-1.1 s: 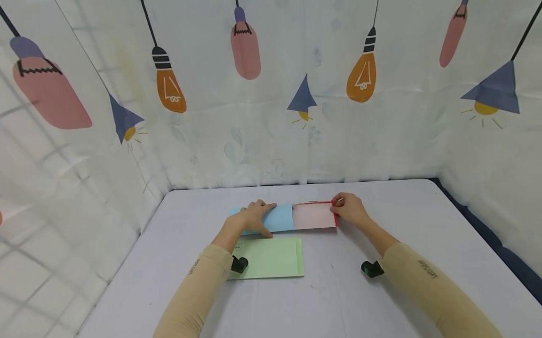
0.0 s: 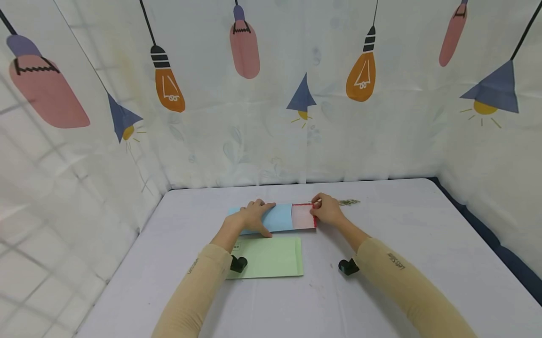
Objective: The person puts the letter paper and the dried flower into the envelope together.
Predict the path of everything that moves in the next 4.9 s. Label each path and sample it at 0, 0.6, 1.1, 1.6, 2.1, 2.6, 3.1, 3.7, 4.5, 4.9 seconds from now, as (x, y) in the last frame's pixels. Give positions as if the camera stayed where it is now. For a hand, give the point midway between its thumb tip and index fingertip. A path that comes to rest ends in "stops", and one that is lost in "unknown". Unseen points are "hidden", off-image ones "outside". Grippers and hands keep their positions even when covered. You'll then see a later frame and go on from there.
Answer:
right hand: (305, 208) (306, 211) (306, 214) (301, 216) (294, 217) (290, 218) (285, 218) (291, 215) (329, 204) (342, 200)

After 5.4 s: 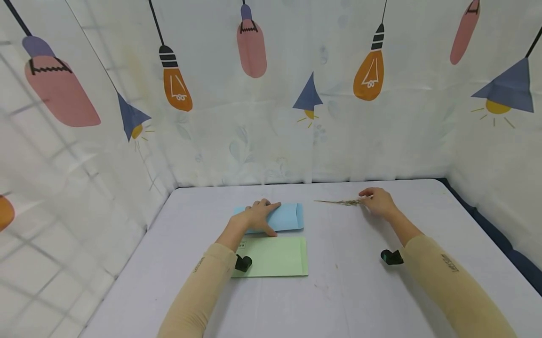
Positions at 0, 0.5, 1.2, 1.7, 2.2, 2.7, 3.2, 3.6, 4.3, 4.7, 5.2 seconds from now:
dried flower sprig: (343, 202) (343, 202) (343, 204) (338, 206) (329, 207) (324, 209) (317, 211) (310, 214) (305, 215) (303, 216) (301, 217)
right hand: (355, 200) (352, 203) (353, 204) (348, 206) (340, 207) (333, 209) (324, 211) (314, 213) (306, 216) (303, 217) (296, 217)

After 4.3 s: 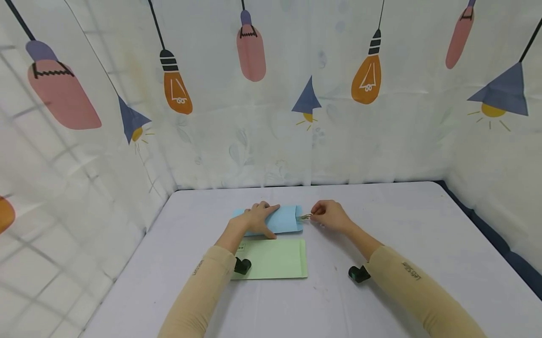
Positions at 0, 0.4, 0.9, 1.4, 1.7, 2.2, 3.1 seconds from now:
right hand: (305, 218) (301, 219) (295, 219) stops

